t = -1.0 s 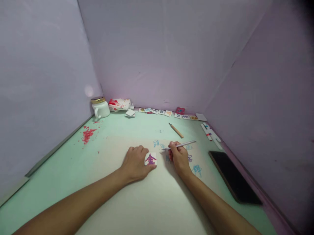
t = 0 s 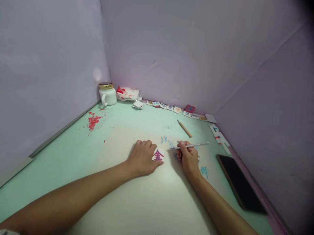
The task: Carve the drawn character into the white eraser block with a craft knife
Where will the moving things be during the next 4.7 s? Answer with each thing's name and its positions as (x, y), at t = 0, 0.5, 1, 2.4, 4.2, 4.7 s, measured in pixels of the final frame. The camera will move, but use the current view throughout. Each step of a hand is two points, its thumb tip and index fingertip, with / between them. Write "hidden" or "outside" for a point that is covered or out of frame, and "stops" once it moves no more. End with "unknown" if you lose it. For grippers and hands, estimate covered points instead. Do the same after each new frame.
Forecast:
silver craft knife: (189, 146) (189, 149) (188, 146) (187, 153) hidden hidden
left hand: (160, 157)/(155, 150) (162, 162)/(157, 153) (163, 160)/(156, 152) (161, 164)/(160, 154) (157, 163)/(156, 158) (155, 162)/(157, 158)
right hand: (177, 141)/(177, 138) (176, 144)/(176, 156) (175, 142)/(175, 152) (173, 154)/(172, 160) unknown

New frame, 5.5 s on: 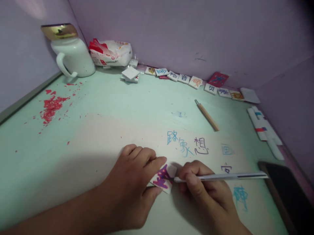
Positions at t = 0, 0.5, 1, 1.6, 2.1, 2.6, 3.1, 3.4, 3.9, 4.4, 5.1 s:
silver craft knife: (216, 177) (222, 174) (212, 160) (221, 182) (221, 190) (218, 190) (217, 190) (216, 191) stops
left hand: (154, 180)/(167, 166) (159, 184)/(166, 167) (155, 184)/(167, 164) (163, 191)/(162, 170) (166, 191)/(162, 170) stops
right hand: (185, 172)/(182, 187) (193, 167)/(187, 180) (185, 160)/(184, 169) (181, 174)/(181, 182) (180, 177)/(180, 183) (180, 178)/(179, 184) (179, 179)/(178, 185) (180, 179)/(176, 184) (179, 178)/(177, 184) (181, 178)/(180, 187) (182, 178)/(179, 185)

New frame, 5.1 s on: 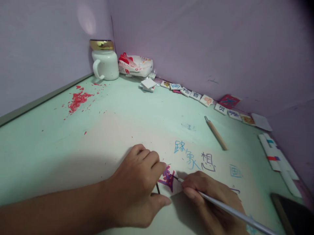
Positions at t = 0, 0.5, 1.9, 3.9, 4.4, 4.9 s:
silver craft knife: (223, 206) (216, 208) (224, 205) (213, 207) (205, 212) (212, 206)
left hand: (168, 199)/(167, 178) (169, 197)/(167, 177) (168, 197)/(166, 174) (169, 196)/(166, 174) (168, 194)/(165, 176) (167, 192)/(166, 172)
right hand: (188, 186)/(184, 193) (187, 188)/(182, 193) (187, 187)/(185, 195) (184, 191)/(180, 193) (181, 189)/(176, 190) (190, 191)/(185, 193)

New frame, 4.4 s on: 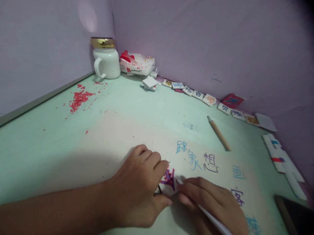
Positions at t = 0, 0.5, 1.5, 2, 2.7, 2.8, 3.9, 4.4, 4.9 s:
silver craft knife: (208, 215) (216, 208) (221, 206) (229, 199) (235, 199) (235, 199) (200, 205) (200, 203) (205, 199)
left hand: (169, 194)/(166, 176) (169, 193)/(168, 173) (170, 192)/(169, 175) (169, 192)/(169, 175) (167, 191)/(169, 178) (161, 193)/(172, 175) (164, 192)/(165, 181) stops
right hand: (183, 190)/(178, 191) (193, 194)/(187, 194) (187, 186)/(182, 192) (189, 183)/(186, 192) (202, 181)/(196, 189) (200, 182)/(195, 190) (179, 190)/(176, 194) (182, 191)/(178, 195) (185, 190)/(181, 197)

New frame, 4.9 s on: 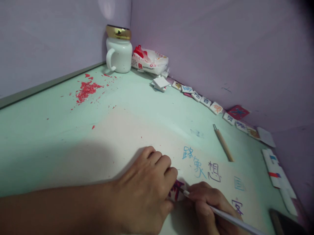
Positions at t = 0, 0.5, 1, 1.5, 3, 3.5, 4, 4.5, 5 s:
white eraser block with purple character: (177, 189) (177, 189) (176, 190) (176, 189) (177, 188) (173, 208) (198, 173) (189, 184) (198, 195)
silver craft knife: (219, 213) (217, 213) (217, 214) (216, 215) (271, 202) (271, 203) (269, 203) (271, 195) (256, 185)
left hand: (173, 198)/(171, 187) (174, 198)/(172, 187) (171, 195)/(172, 186) (170, 196)/(171, 187) (168, 175)/(176, 206) (166, 196)/outside (168, 204)/(169, 179) (176, 194)/(192, 176) (184, 200)/(202, 170)

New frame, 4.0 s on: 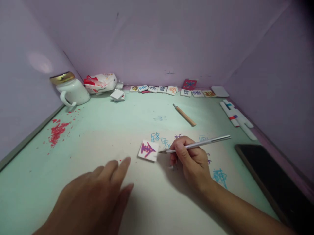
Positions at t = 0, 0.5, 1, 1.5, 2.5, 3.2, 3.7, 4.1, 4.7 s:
white eraser block with purple character: (148, 151) (154, 162) (156, 166) (144, 165) (140, 167) stops
silver craft knife: (194, 145) (196, 138) (191, 137) (174, 158) (170, 164) (168, 166) (168, 163) (167, 164) (167, 161)
left hand: (125, 183)/(129, 166) (149, 174)/(156, 155) (152, 176)/(154, 147) (144, 175)/(147, 153) (142, 172)/(143, 158) (140, 173)/(143, 161) (141, 171)/(143, 161) (142, 172)/(142, 166) (141, 172)/(145, 162)
right hand: (176, 141)/(172, 155) (180, 131)/(174, 141) (177, 130)/(170, 143) (165, 149)/(158, 137) (166, 163)/(162, 161) (164, 165)/(162, 164) (164, 162)/(163, 162) (164, 163)/(159, 160) (166, 161)/(160, 158)

